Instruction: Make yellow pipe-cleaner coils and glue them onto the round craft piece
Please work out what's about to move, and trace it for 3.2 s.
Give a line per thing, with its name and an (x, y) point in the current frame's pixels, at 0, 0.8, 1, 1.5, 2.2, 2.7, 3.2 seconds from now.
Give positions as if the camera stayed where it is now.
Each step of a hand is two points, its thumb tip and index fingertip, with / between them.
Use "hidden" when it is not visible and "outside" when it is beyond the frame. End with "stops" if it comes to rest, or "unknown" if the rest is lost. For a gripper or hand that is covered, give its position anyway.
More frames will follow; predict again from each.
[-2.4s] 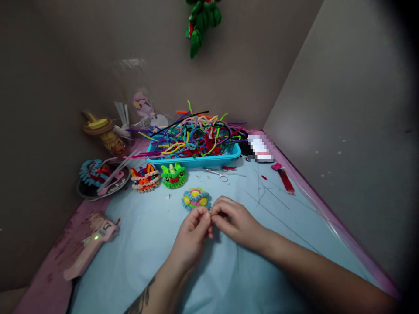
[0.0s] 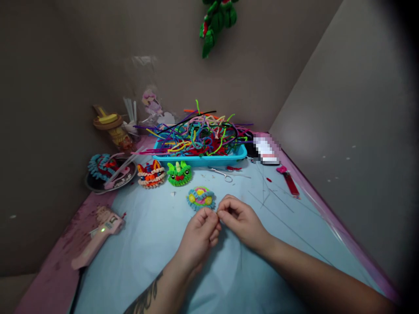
left hand: (218, 210)/(215, 222) (218, 211)/(216, 221) (185, 196)/(184, 203) (173, 209)/(177, 208) (200, 207)/(214, 204) (197, 205)/(215, 201) (202, 206)/(217, 202)
right hand: (219, 212)/(221, 216) (224, 217)/(221, 222) (228, 211)/(224, 214) (223, 218)/(217, 219) (227, 220)/(219, 218) (223, 216)/(217, 217) (221, 211)/(222, 219)

